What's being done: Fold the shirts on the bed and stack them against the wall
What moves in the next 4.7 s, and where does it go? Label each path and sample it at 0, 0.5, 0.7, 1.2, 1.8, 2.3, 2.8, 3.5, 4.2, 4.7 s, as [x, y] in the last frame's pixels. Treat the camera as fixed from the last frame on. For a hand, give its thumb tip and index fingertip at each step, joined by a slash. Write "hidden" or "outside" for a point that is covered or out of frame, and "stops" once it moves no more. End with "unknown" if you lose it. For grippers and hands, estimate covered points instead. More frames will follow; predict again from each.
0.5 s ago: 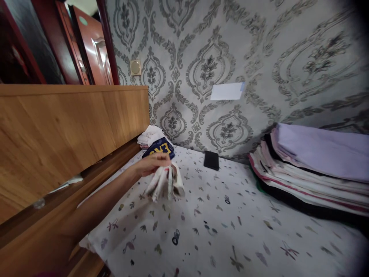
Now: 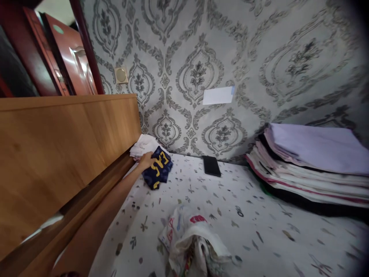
white T-shirt with colorful doodles: [193, 242] [190, 246] [187, 246] [207, 246] [205, 269] [207, 263] [185, 206] [202, 224] [191, 251] [197, 246]
navy shirt with yellow letters: [158, 168] [146, 145] [143, 146] stops
left hand: [154, 156]/[154, 153] [148, 144]/[146, 141] [171, 183]/[167, 184] [171, 207]/[166, 205] [162, 231]/[158, 229] [185, 211]/[184, 211] [157, 180]/[154, 178] [179, 219]/[172, 220] [177, 181]/[177, 177] [180, 170]/[180, 169]

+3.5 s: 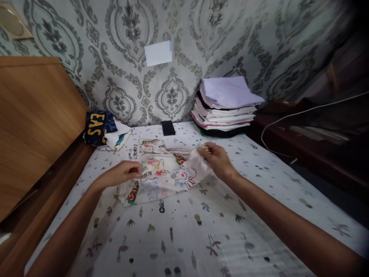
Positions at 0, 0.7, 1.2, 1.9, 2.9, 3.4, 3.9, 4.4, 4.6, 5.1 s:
white T-shirt with colorful doodles: [164, 172] [163, 193] [166, 188] [169, 187] [168, 198] [166, 198] [165, 200] [167, 199] stops
left hand: [141, 175]/[136, 179] [140, 149]/[141, 146] [143, 139]/[143, 139] [145, 166]/[146, 167] [129, 260]/[125, 260] [120, 199]/[116, 199] [111, 202]/[107, 196] [144, 180]/[144, 171] [142, 179]/[139, 168] [138, 169]/[130, 160]
right hand: [196, 149]/[199, 152] [188, 159]/[178, 153] [178, 144]/[178, 146] [192, 168]/[189, 165] unknown

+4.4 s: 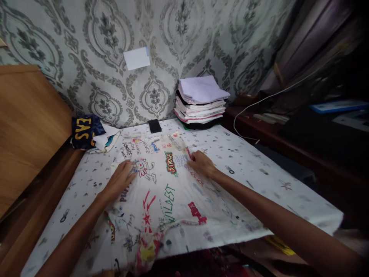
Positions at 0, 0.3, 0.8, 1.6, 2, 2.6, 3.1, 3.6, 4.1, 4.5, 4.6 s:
white T-shirt with colorful doodles: [159, 189] [162, 188] [160, 189] [163, 182] [161, 183] [159, 182] [160, 184] stops
left hand: [135, 173]/[134, 165] [134, 174]/[130, 164] [129, 166]/[121, 159] unknown
right hand: [190, 161]/[191, 162] [197, 159]/[198, 159] [172, 153]/[170, 146] [175, 134]/[176, 132] [175, 133]/[175, 130] [197, 170]/[193, 163] [218, 231]/[218, 231] [227, 237]/[226, 243] [193, 235]/[204, 242] outside/[148, 268] outside/[149, 270]

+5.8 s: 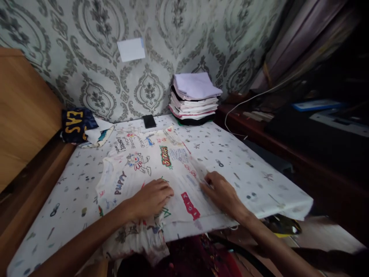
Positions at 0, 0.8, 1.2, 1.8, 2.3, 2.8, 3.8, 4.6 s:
white T-shirt with colorful doodles: [153, 178] [156, 178] [159, 180] [158, 184] [157, 186] [157, 188] [156, 191] [156, 192]
left hand: [169, 198]/[171, 202] [123, 130]/[124, 127] [122, 128]/[122, 128] [114, 164]/[115, 165] [109, 169]/[108, 171] [113, 166]/[114, 169] [134, 182]/[132, 174] [128, 180]/[126, 183]
right hand: [202, 182]/[207, 185] [170, 128]/[165, 126] [169, 128]/[168, 129] [178, 146]/[174, 148] [179, 145]/[178, 148] [175, 145]/[174, 148] [148, 171]/[148, 171] [152, 167]/[151, 168]

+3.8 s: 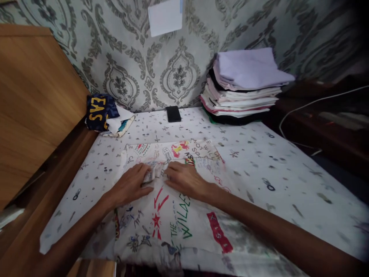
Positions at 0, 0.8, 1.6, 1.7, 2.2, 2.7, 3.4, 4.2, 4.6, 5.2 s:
white T-shirt with colorful doodles: [173, 196] [174, 197] [176, 193] [176, 193] [176, 193] [175, 190] [173, 191] [176, 169] [174, 170] [170, 172]
left hand: [151, 187]/[150, 178] [145, 185]/[143, 187] [166, 162]/[158, 146] [163, 161]/[156, 146] [130, 158]/[128, 149] [115, 263]/[142, 249] [115, 258]/[130, 255] [134, 161]/[130, 159] [137, 163]/[133, 160] [137, 166]/[133, 160]
right hand: [168, 177]/[169, 176] [173, 173]/[171, 174] [205, 142]/[203, 136] [205, 142]/[203, 136] [210, 151]/[208, 143] outside/[248, 248] [269, 276]/[253, 250] [225, 162]/[228, 163] [219, 163]/[222, 157] [226, 166]/[225, 155]

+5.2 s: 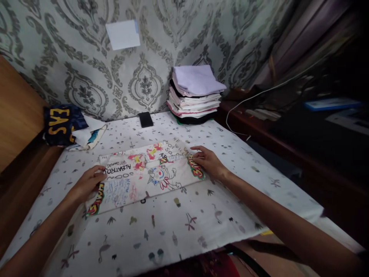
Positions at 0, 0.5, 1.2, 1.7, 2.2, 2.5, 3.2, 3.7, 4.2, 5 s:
white T-shirt with colorful doodles: [148, 175] [147, 175] [146, 175] [145, 172] [148, 172] [146, 171] [138, 172] [146, 171] stops
left hand: [111, 176]/[107, 171] [111, 177]/[105, 172] [109, 179]/[103, 173] [101, 175]/[98, 175] [95, 193]/[96, 184] [91, 208]/[95, 192] [77, 215]/[88, 205] [119, 216]/[112, 186] [119, 171]/[118, 160] [121, 171]/[118, 159]
right hand: [190, 159]/[189, 150] [194, 158]/[193, 152] [204, 169]/[196, 163] [181, 170]/[175, 162] [111, 174]/[108, 170] [112, 168]/[109, 165] [111, 161]/[110, 161] [110, 159]/[107, 156] [122, 176]/[120, 166] [179, 158]/[178, 149]

